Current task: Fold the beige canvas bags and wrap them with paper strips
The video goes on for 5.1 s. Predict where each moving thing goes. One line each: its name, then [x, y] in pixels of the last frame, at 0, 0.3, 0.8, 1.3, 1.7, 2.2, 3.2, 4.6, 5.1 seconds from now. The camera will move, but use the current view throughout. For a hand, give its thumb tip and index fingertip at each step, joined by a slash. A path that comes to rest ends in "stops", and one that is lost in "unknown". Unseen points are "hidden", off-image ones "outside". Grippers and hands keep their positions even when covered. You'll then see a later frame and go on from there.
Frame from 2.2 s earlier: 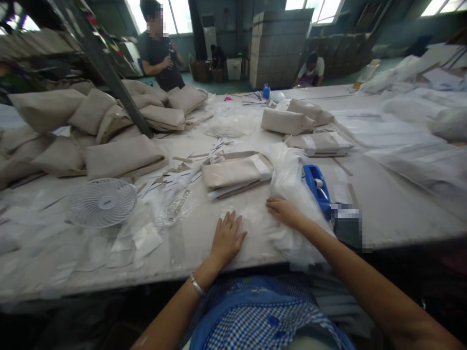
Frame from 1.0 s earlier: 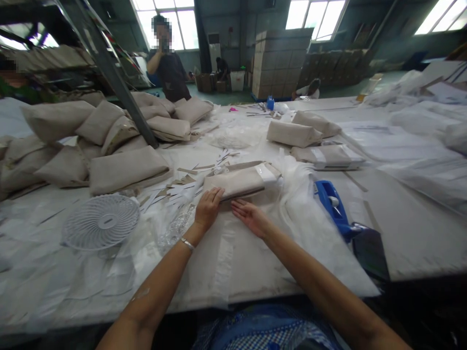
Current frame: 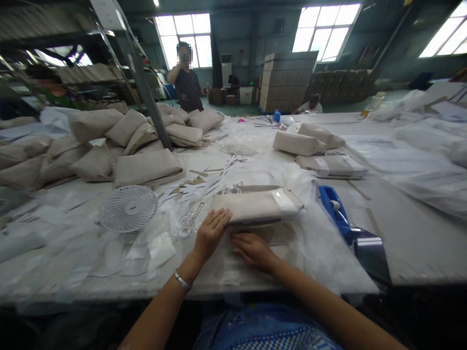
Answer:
beige canvas bag: [255, 206] [252, 208] [246, 222] [246, 223] [248, 223] [247, 223] [252, 223] [252, 229] [254, 221]
white paper strip: [232, 270] [230, 267] [230, 267] [230, 267] [230, 267] [230, 267] [225, 231] stops
left hand: [225, 225]/[233, 214] [224, 238]/[231, 229] [222, 244]/[231, 237] [223, 244]/[231, 237] [224, 245]/[231, 238] [223, 245]/[231, 238] [226, 252]/[224, 242] [222, 255]/[234, 243] [228, 256]/[231, 243]
right hand: [235, 250]/[227, 239] [242, 224]/[234, 224] [235, 201]/[221, 205] [231, 202]/[225, 204] [236, 203]/[223, 204] [226, 204]/[227, 206] [234, 242]/[227, 246] [223, 216]/[225, 211] [241, 262]/[230, 249]

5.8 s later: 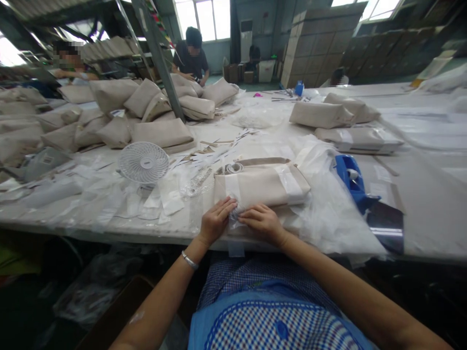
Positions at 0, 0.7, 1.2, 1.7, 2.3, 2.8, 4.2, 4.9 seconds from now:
beige canvas bag: [261, 185] [260, 185] [259, 188] [258, 188] [259, 188] [256, 185] [250, 185] [249, 184]
left hand: [227, 213]/[237, 205] [234, 222]/[235, 204] [229, 214]/[234, 210] [230, 214]/[235, 209] [229, 213]/[236, 211] [228, 216]/[234, 213] [230, 212]/[231, 198] [230, 212]/[232, 198]
right hand: [244, 221]/[238, 221] [237, 211]/[234, 208] [247, 250]/[231, 242] [241, 246]/[232, 245] [244, 244]/[232, 244] [238, 197]/[229, 197] [360, 180]/[359, 184] [394, 200]/[389, 200]

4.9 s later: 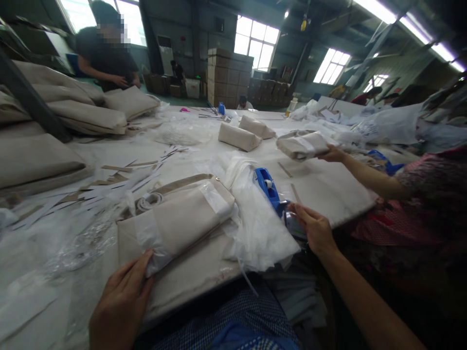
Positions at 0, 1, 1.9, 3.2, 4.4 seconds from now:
beige canvas bag: [175, 220] [175, 220] [184, 224] [179, 219] [195, 211]
white paper strip: [149, 236] [148, 238] [148, 247] [149, 237] hidden
left hand: [149, 273]/[150, 250] [146, 275]/[148, 253] [143, 276]/[147, 255] [138, 247]/[115, 236] [201, 260]/[167, 223]
right hand: [295, 205]/[292, 204] [270, 225]/[262, 225] [150, 235]/[149, 232] [186, 228]/[182, 245] [191, 268]/[187, 236]

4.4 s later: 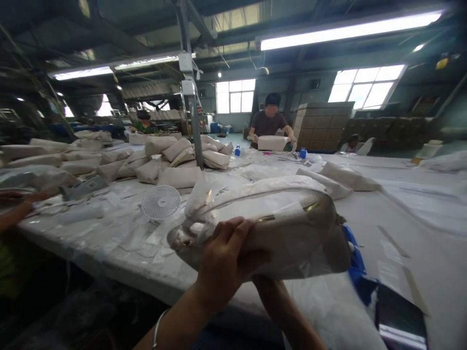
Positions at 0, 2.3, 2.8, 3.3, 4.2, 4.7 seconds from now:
beige canvas bag: [263, 231] [390, 218] stops
beige canvas bag: [323, 184] [317, 185] [315, 185] [279, 173] [241, 242] [239, 240]
right hand: [250, 272]/[251, 250] [317, 184]/[329, 176] [320, 178]/[321, 181] [297, 159]/[294, 158] [249, 260]/[240, 229] [251, 249]/[238, 236]

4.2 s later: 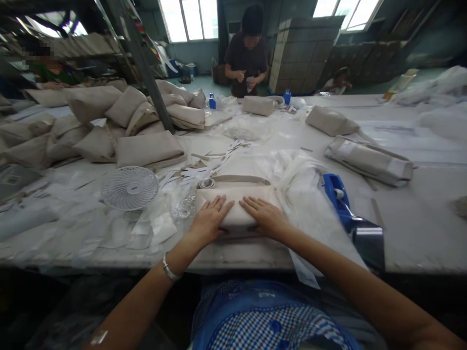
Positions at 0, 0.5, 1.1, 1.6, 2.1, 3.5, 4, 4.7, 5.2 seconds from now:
beige canvas bag: [237, 207] [235, 204] [234, 201] [233, 203] [231, 204] [233, 200] [246, 201] [238, 202] [236, 203]
left hand: [224, 229]/[233, 202] [209, 223]/[228, 209] [217, 220]/[234, 206] [221, 225]/[236, 213] [220, 228]/[237, 217] [235, 224]/[236, 204] [240, 233]/[251, 213] [236, 229]/[244, 209] [226, 223]/[240, 207]
right hand: [252, 227]/[239, 202] [251, 216]/[237, 207] [252, 215]/[237, 205] [270, 215]/[260, 210] [243, 211]/[239, 200] [251, 222]/[251, 213] [370, 295]/[355, 301] [359, 297]/[349, 303] [349, 282]/[336, 265]

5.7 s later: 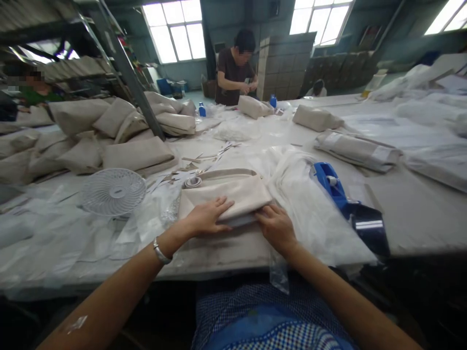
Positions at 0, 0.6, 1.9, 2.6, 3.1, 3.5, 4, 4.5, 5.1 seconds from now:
beige canvas bag: [225, 197] [224, 199] [216, 192] [209, 189] [210, 188] [213, 194] [213, 211] stops
white foam roll: [244, 220] [248, 218] [240, 204] [233, 196] [235, 197] [243, 205] hidden hidden hidden
white paper strip: hidden hidden [273, 210] [251, 224] [261, 248] [264, 256] [258, 258] [252, 245] [254, 249]
left hand: [230, 228]/[233, 202] [224, 221]/[236, 204] [213, 218]/[213, 200] [207, 214]/[205, 195] [207, 215]/[208, 195] [209, 217]/[219, 200] [225, 231]/[237, 217] [237, 232]/[244, 219] [235, 231]/[243, 218]
right hand: [257, 217]/[252, 214] [271, 213]/[263, 205] [262, 219]/[258, 208] [262, 238]/[255, 223] [230, 219]/[231, 203] [238, 236]/[236, 220] [251, 232]/[244, 219] [235, 181]/[238, 175] [236, 179]/[238, 179]

